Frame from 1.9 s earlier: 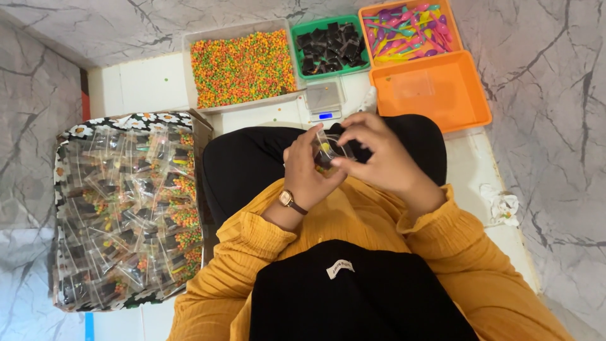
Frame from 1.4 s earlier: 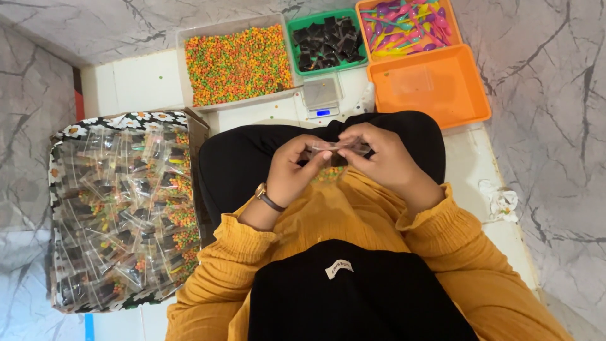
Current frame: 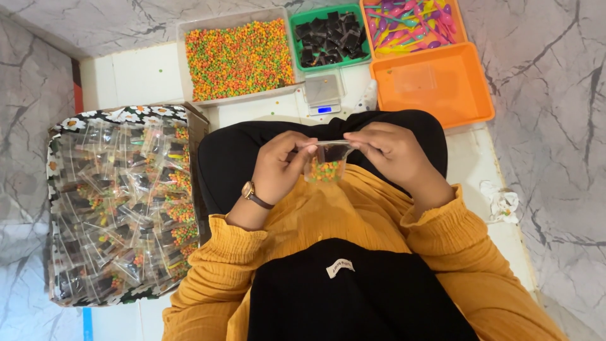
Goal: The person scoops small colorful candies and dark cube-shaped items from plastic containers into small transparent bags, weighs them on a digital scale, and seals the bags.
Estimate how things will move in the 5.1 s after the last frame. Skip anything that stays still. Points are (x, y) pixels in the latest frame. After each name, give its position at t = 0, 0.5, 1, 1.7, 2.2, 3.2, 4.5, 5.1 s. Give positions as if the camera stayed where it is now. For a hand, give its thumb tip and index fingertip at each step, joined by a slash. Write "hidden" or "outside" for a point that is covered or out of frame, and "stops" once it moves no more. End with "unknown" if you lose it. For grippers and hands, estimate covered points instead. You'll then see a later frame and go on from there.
clear zip bag with candies and dark packet: (327, 162) (331, 162) (331, 154) (323, 146) (325, 154) (139, 240) hidden hidden
left hand: (313, 144)/(313, 144) (314, 145)/(313, 145) (309, 143)/(309, 143) (303, 141)/(301, 130) (315, 158)/(311, 136) (147, 246)/(130, 235) (193, 255)/(169, 238) (207, 149)/(209, 143)
right hand: (355, 140)/(344, 134) (356, 139)/(349, 130) (349, 144)/(352, 140) (334, 153)/(343, 145) (328, 179)/(327, 141) (389, 105)/(388, 96) (469, 112)/(467, 106) (484, 145)/(482, 141)

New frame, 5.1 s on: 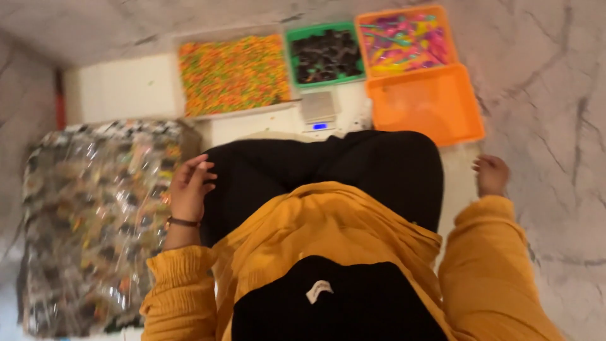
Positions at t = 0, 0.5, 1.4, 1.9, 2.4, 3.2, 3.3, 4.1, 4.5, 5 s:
clear zip bag: (415, 93) (415, 93) (414, 93) (422, 83) (319, 142) (332, 172) (337, 177) (341, 183) (336, 179) (336, 142)
left hand: (203, 164)/(205, 157) (228, 143)/(231, 140) (234, 137)/(235, 138) (250, 145)/(246, 139) (291, 143)/(287, 132) (347, 186)/(345, 139) (349, 188)/(354, 147) (353, 194)/(354, 154) (346, 200)/(348, 154) (336, 175)/(327, 181)
right hand: (479, 159)/(477, 155) (445, 128)/(442, 126) (421, 104)/(427, 106) (419, 107)/(427, 98) (348, 142)/(350, 133) (346, 170)/(344, 163) (350, 170)/(344, 165) (345, 180)/(341, 172) (346, 177)/(343, 172) (339, 173)/(340, 170)

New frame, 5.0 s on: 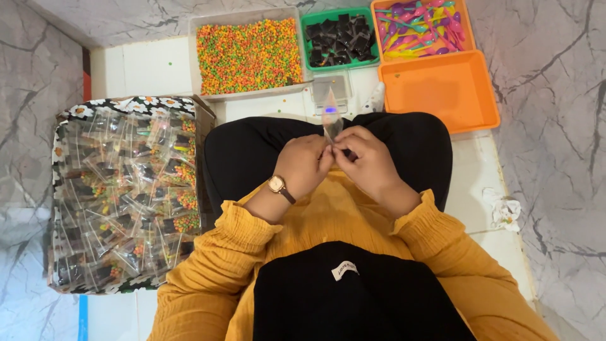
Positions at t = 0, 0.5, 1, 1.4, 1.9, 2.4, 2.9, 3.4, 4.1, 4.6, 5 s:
clear zip bag: (331, 117) (328, 147) (319, 154) (326, 153) (334, 138) (337, 131) (335, 125) (326, 105) (298, 89) (302, 78) (297, 74)
left hand: (332, 152)/(324, 158) (336, 172)/(332, 117) (336, 178)/(334, 128) (329, 170)/(336, 164) (313, 158)/(306, 154) (313, 146)/(304, 133) (317, 142)/(310, 100) (332, 121)/(336, 96) (309, 100)/(294, 73) (312, 92)/(294, 61) (310, 85)/(290, 56)
right hand: (334, 149)/(335, 146) (337, 149)/(341, 149) (337, 178)/(329, 163) (340, 153)/(344, 157) (367, 126)/(367, 136) (365, 126)/(362, 131) (346, 132)/(351, 135) (344, 107)/(341, 106) (383, 40)/(384, 39) (418, 24)/(425, 21) (330, 64)/(334, 56)

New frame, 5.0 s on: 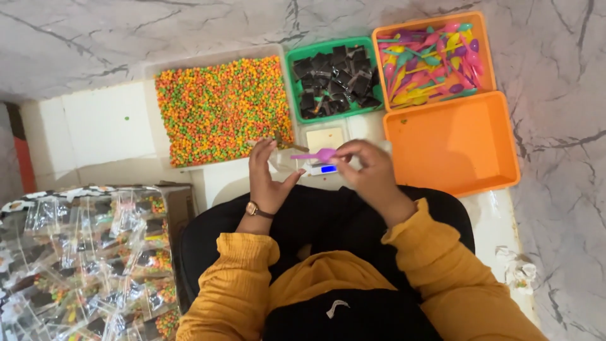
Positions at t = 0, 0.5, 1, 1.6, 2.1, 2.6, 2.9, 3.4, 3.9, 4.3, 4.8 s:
clear zip bag: (286, 161) (288, 171) (214, 142) (220, 138) (224, 134) (227, 136) (241, 139) (245, 138) (219, 131) (221, 133) (226, 134)
small purple plastic spoon: (316, 155) (287, 171) (218, 141) (222, 136) (224, 134) (226, 137) (237, 144) (242, 147) (226, 131) (227, 131) (230, 134)
metal spoon: (294, 146) (293, 145) (291, 145) (286, 115) (287, 125) (288, 137) (291, 125) (273, 126) (281, 119) (281, 145) (285, 125)
left hand: (303, 171)/(276, 142) (306, 176)/(282, 149) (243, 145)/(187, 120) (249, 146)/(197, 117) (249, 142)/(204, 114) (253, 144)/(209, 114) (261, 148)/(231, 120) (264, 150)/(234, 123) (243, 134)/(197, 115) (244, 136)/(200, 116) (249, 136)/(207, 113)
right hand: (329, 160)/(333, 153) (291, 190)/(280, 170) (302, 161)/(308, 141) (294, 119)/(289, 114) (304, 129)/(301, 124) (308, 137)/(302, 135) (320, 126)/(314, 121) (299, 124)/(293, 121) (305, 127)/(299, 119) (296, 142)/(290, 141) (312, 131)/(305, 126)

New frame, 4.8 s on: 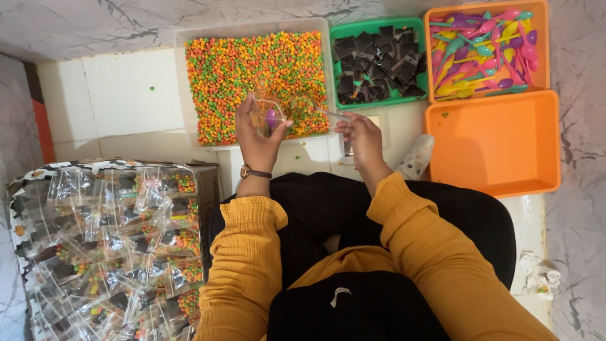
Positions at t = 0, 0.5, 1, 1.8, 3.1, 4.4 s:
clear zip bag: (268, 117) (282, 120) (265, 112) (274, 118) (265, 119) (282, 119)
small purple plastic spoon: (272, 117) (281, 125) (272, 115) (277, 122) (264, 119) (283, 119)
metal spoon: (323, 111) (318, 105) (324, 94) (325, 115) (322, 120) (324, 126)
left hand: (291, 121)/(250, 93) (303, 129)/(270, 98) (283, 114)/(253, 96) (297, 125)/(261, 96) (253, 118)/(259, 116) (306, 131)/(274, 96)
right hand: (354, 120)/(346, 113) (354, 115)/(345, 106) (349, 113)/(343, 102) (355, 119)/(346, 115) (340, 126)/(335, 122) (339, 127)/(343, 115)

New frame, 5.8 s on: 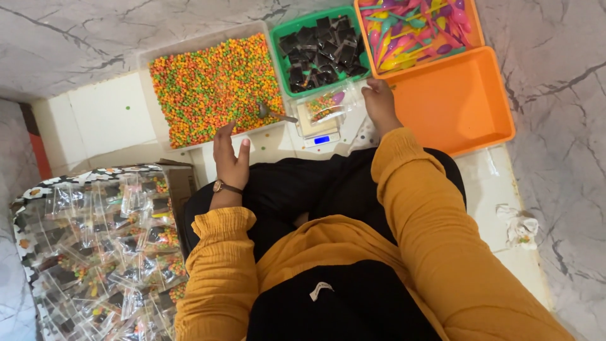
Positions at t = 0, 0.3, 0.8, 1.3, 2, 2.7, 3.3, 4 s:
clear zip bag: (330, 103) (330, 105) (326, 86) (244, 139) (216, 128) (237, 112) (226, 117) (243, 122)
small purple plastic spoon: (336, 99) (337, 99) (328, 87) (241, 141) (220, 134) (231, 117) (223, 116) (241, 119)
metal spoon: (276, 115) (276, 115) (276, 115) (276, 115) (269, 107) (269, 86) (274, 102) (266, 103)
left hand: (247, 139)/(235, 121) (248, 140)/(237, 121) (283, 152)/(254, 118) (270, 141)/(229, 115) (243, 126)/(192, 110) (258, 116)/(222, 94) (242, 113)/(214, 96) (254, 122)/(225, 92)
right hand: (361, 89)/(368, 83) (356, 92)/(363, 87) (338, 94)/(339, 91) (269, 132)/(271, 113) (284, 103)/(281, 102) (301, 89)/(294, 86) (300, 103)/(293, 103) (332, 57)/(333, 52)

